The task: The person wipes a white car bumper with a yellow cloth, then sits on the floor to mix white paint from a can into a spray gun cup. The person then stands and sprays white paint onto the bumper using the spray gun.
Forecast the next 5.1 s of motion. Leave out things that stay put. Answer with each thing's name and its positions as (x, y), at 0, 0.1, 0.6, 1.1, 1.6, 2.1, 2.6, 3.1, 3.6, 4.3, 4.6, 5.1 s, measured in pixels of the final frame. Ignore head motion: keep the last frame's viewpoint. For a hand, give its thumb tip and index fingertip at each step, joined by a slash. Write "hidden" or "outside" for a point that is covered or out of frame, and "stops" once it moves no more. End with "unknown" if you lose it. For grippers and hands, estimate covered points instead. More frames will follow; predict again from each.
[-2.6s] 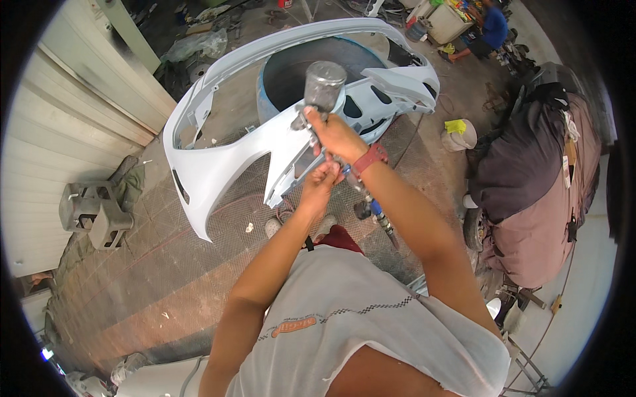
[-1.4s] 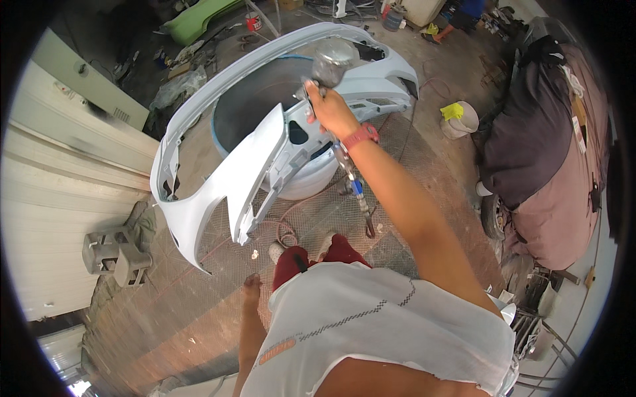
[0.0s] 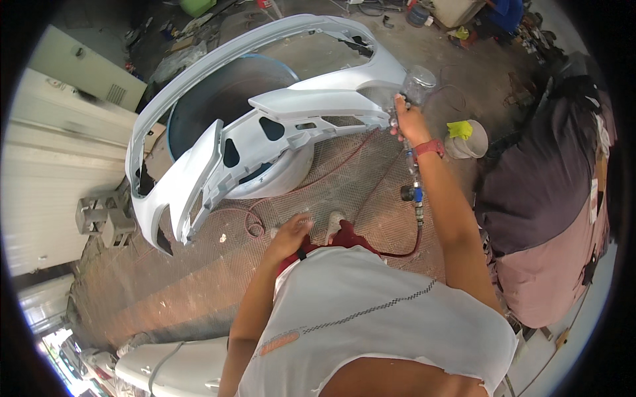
metal paint spray gun with cup: (408, 99) (386, 95) (274, 95) (388, 112) (428, 122) (323, 125) (223, 163) (276, 91) (181, 212) (215, 195) (283, 153) (383, 131)
left hand: (310, 224)/(307, 216) (334, 207)/(333, 199) (298, 154)/(304, 154) (376, 170)/(378, 166) (263, 267)/(263, 269) (279, 267)/(274, 265) (256, 295)/(260, 297) (256, 294)/(258, 292) (254, 294)/(256, 292) (249, 300)/(251, 300) (235, 287)/(236, 286) (246, 299)/(248, 299)
right hand: (396, 93)/(393, 116) (374, 93)/(371, 118) (263, 98)/(275, 128) (377, 114)/(373, 134) (414, 122)/(410, 142) (310, 139)/(312, 155) (215, 174)/(233, 190) (253, 105)/(272, 117) (179, 232)/(196, 228) (207, 218)/(223, 206) (268, 168)/(287, 180) (368, 135)/(367, 153)

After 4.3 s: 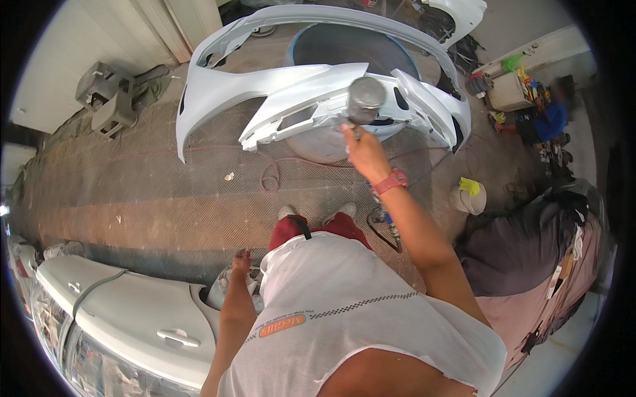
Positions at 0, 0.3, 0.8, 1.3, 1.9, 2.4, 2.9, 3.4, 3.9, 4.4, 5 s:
metal paint spray gun with cup: (359, 113) (431, 121) (468, 148) (476, 163) (442, 105) (402, 60) (406, 52) (256, 71) (181, 150) (200, 140) (240, 74)
left hand: (248, 248)/(247, 249) (242, 228)/(239, 227) (250, 245)/(248, 246) (268, 241)/(261, 241) (273, 250)/(266, 248) (255, 254)/(253, 256) (244, 252)/(241, 254) (225, 250)/(224, 253) (157, 249)/(161, 252) (168, 271)/(170, 272) (155, 242)/(157, 241)
right hand: (343, 127)/(346, 129) (418, 123)/(411, 140) (461, 145)/(448, 157) (471, 156)/(460, 163) (434, 103)/(421, 115) (396, 60)/(386, 75) (391, 54)/(386, 74) (242, 92)/(249, 97) (177, 169)/(184, 157) (187, 158)/(200, 152) (216, 91)/(236, 99)

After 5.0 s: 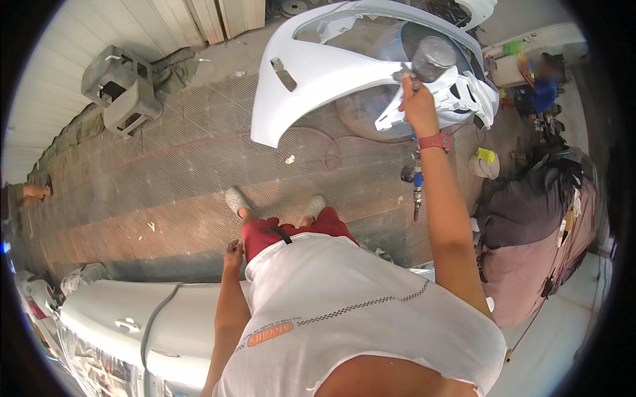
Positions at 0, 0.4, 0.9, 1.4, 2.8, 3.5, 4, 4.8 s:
metal paint spray gun with cup: (422, 69) (297, 89) (387, 44) (291, 57) (292, 36) (323, 96) (213, 254) (273, 170)
left hand: (240, 242)/(236, 240) (184, 251)/(185, 251) (186, 234)/(188, 234) (189, 238)/(191, 238) (156, 186)/(159, 191) (147, 158)/(149, 161) (153, 98)/(154, 100) (122, 99)/(124, 97)
right hand: (401, 78)/(401, 86) (279, 102)/(288, 112) (359, 48)/(363, 75) (275, 67)/(284, 84) (272, 43)/(281, 51) (286, 93)/(313, 94) (198, 237)/(214, 243) (272, 156)/(262, 157)

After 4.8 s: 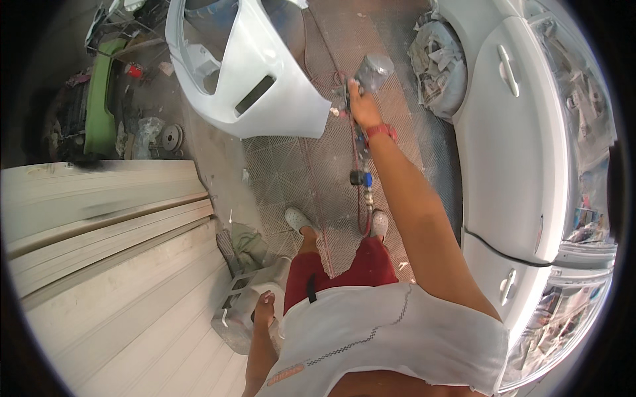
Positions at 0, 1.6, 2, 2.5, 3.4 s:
metal paint spray gun with cup: (363, 81) (351, 147) (343, 167) (334, 171) (262, 168)
left hand: (273, 295)/(270, 293) (318, 294)/(310, 285) (313, 286)/(303, 277) (303, 283)/(293, 275) (281, 283)/(276, 276)
right hand: (350, 79)/(349, 98) (350, 162)/(351, 152) (336, 181)/(339, 174) (317, 172)/(324, 167) (249, 176)/(254, 162)

